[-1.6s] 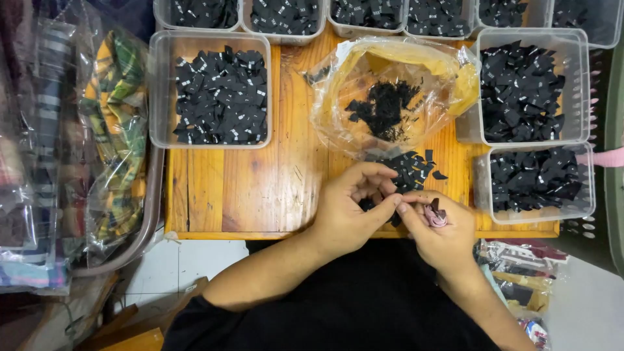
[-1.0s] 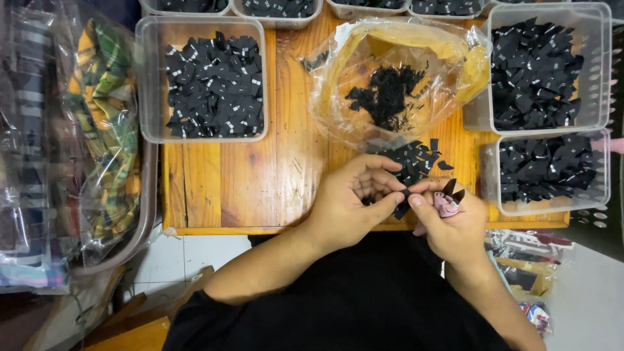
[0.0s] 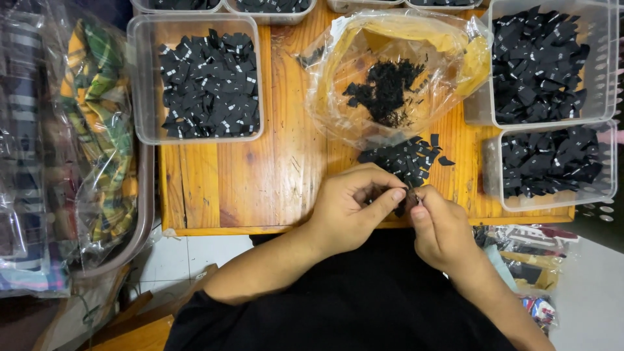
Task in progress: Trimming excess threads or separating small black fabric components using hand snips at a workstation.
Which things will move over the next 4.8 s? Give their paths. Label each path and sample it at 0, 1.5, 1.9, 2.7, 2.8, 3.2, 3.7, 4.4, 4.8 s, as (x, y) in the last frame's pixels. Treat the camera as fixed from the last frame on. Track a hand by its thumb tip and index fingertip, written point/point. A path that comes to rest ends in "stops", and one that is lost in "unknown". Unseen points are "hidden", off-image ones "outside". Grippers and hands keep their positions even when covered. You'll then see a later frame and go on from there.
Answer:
pink-handled thread snips: (413, 198) (407, 194) (407, 152) (399, 136) (399, 134) (395, 129) (432, 129) (444, 146) (461, 153)
small black fabric label: (406, 189) (403, 185) (403, 141) (397, 125) (395, 124) (388, 118) (379, 119) (382, 123) hidden
left hand: (399, 188)/(404, 187) (397, 183)/(404, 186) (396, 139)/(402, 135) (387, 124)/(393, 124) (389, 121)/(392, 121) (383, 116)/(387, 117) (365, 109)/(385, 112) (364, 115)/(385, 115) (339, 72)/(348, 102)
right hand: (418, 206)/(407, 208) (410, 198)/(403, 207) (414, 157)/(402, 165) (408, 137)/(395, 159) (408, 136)/(397, 160) (402, 127)/(397, 155) (445, 130)/(419, 162) (452, 151)/(428, 169) (456, 164)/(444, 182)

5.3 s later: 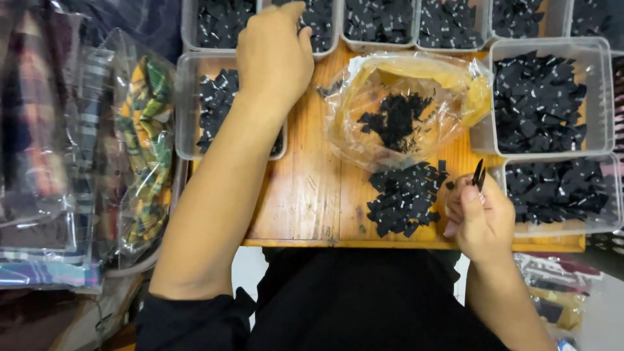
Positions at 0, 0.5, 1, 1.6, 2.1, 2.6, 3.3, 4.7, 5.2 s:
pink-handled thread snips: (478, 183) (439, 198) (459, 197) (467, 199) (460, 177) (424, 174) (413, 171) (401, 157) (432, 157)
small black fabric label: hidden hidden hidden hidden (404, 160) (415, 155) (410, 159) (398, 146) (399, 141)
left hand: (303, 29)/(301, 16) (394, 204)/(386, 203) (395, 202)/(389, 206) (402, 204)/(402, 200) (401, 166)/(408, 159) (409, 158)/(413, 151) (402, 159)/(409, 157) (392, 148)/(396, 147) (392, 149)/(398, 134)
right hand: (469, 189)/(460, 207) (416, 197)/(423, 178) (432, 191)/(435, 184) (439, 191)/(441, 185) (472, 178)/(440, 179) (437, 178)/(416, 195) (424, 171)/(411, 183) (410, 156)/(406, 182) (446, 156)/(426, 185)

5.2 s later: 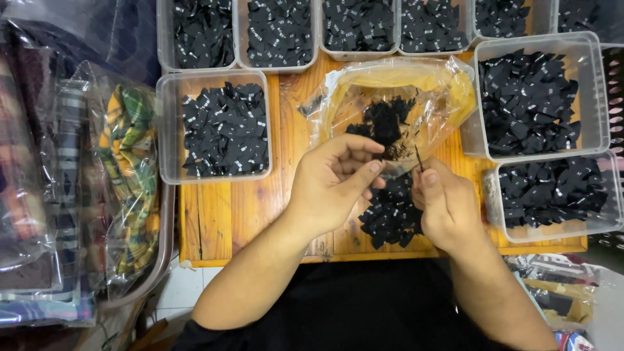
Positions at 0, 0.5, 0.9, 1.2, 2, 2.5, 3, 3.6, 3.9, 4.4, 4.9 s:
pink-handled thread snips: (421, 168) (438, 186) (448, 190) (445, 188) (400, 176) (398, 174) (395, 171) (392, 164) (410, 160) (437, 177) (439, 178)
small black fabric label: (384, 156) (391, 170) (404, 181) (405, 179) (389, 164) (390, 164) (388, 159) (385, 155) (385, 153) (378, 155) hidden
left hand: (377, 164)/(383, 149) (385, 169)/(384, 157) (399, 179)/(397, 170) (401, 182)/(403, 173) (385, 167)/(384, 160) (386, 168)/(386, 162) (383, 164)/(384, 158) (379, 158)/(380, 154) (376, 157)/(381, 148) (364, 160)/(380, 151) (277, 65)/(275, 44)
right hand: (435, 167)/(417, 195) (417, 187)/(411, 183) (406, 187)/(411, 175) (409, 185)/(412, 177) (410, 179)/(394, 188) (407, 178)/(391, 185) (405, 173)/(390, 186) (399, 163)/(395, 186) (423, 162)/(407, 189) (429, 184)/(428, 170) (433, 188)/(425, 194)

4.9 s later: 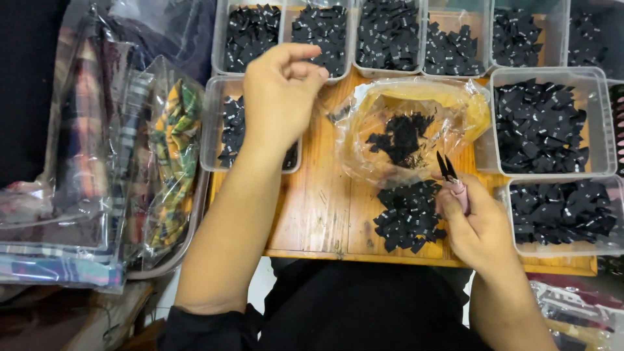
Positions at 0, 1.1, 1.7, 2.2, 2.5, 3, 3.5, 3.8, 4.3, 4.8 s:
pink-handled thread snips: (454, 185) (450, 195) (425, 199) (422, 212) (423, 211) (421, 197) (420, 198) (422, 200) (427, 201) (430, 201)
left hand: (320, 70)/(320, 53) (347, 106)/(359, 94) (424, 180)/(421, 187) (423, 183)/(420, 184) (424, 186)/(420, 185) (412, 170)/(411, 176) (413, 169)/(409, 183) (415, 174)/(409, 187) (435, 203)/(418, 193) (434, 200)/(430, 176)
right hand: (447, 194)/(440, 200) (443, 204)/(430, 205) (418, 217)/(405, 218) (557, 282)/(518, 153) (554, 304)/(528, 160) (429, 209)/(409, 209) (417, 200)/(403, 205) (419, 201)/(407, 205) (418, 208)/(416, 209) (421, 218)/(416, 199)

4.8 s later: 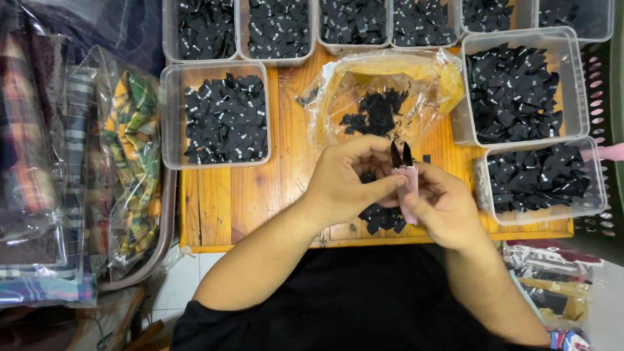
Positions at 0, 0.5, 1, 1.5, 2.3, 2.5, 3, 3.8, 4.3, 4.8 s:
pink-handled thread snips: (406, 181) (432, 175) (459, 182) (455, 178) (451, 181) (440, 178) (413, 170) (402, 167) (398, 163) (391, 156)
small black fabric label: hidden hidden hidden (401, 177) (414, 167) (410, 165) (397, 156) (397, 154) (394, 153) (385, 144)
left hand: (408, 180)/(403, 156) (387, 161)/(391, 152) (383, 190)/(379, 193) (398, 183)/(405, 177) (390, 168)/(411, 156) (406, 173)/(408, 161) (389, 154)/(393, 148) (391, 155)/(393, 150) (389, 153)/(391, 148) (381, 144)/(383, 141)
right hand: (398, 199)/(393, 180) (431, 170)/(410, 168) (440, 174)/(431, 162) (442, 173)/(427, 163) (420, 177)/(418, 174) (411, 169)/(410, 165) (422, 174)/(397, 179) (409, 170)/(397, 181) (407, 166)/(396, 183) (400, 158)/(393, 182)

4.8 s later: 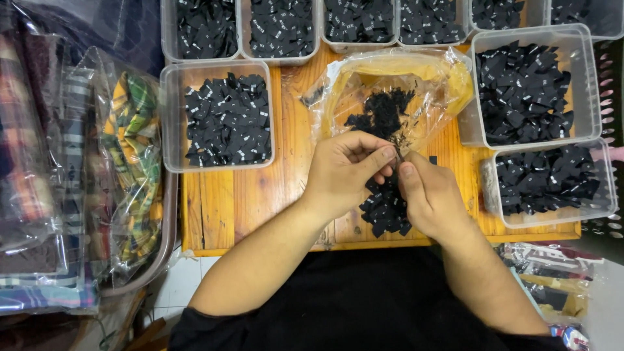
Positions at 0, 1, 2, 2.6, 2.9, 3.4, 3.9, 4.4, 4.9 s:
pink-handled thread snips: (400, 159) (439, 170) (452, 175) (446, 171) (420, 172) (411, 172) (410, 171) (405, 167) (401, 162)
small black fabric label: (395, 148) (394, 152) (410, 167) (406, 161) (398, 155) (402, 160) (403, 162) (400, 159) (396, 155)
left hand: (390, 148)/(392, 145) (392, 158)/(396, 144) (400, 179)/(405, 131) (401, 163)/(404, 151) (393, 155)/(397, 149) (397, 159)/(398, 153) (399, 162)/(399, 156) (394, 158)/(395, 156) (387, 154)/(390, 152)
right hand: (409, 161)/(401, 185) (417, 167)/(416, 151) (421, 173)/(418, 164) (416, 164)/(412, 161) (431, 176)/(403, 179) (420, 177)/(406, 183) (419, 176)/(404, 183) (415, 173)/(402, 183) (412, 163)/(404, 185)

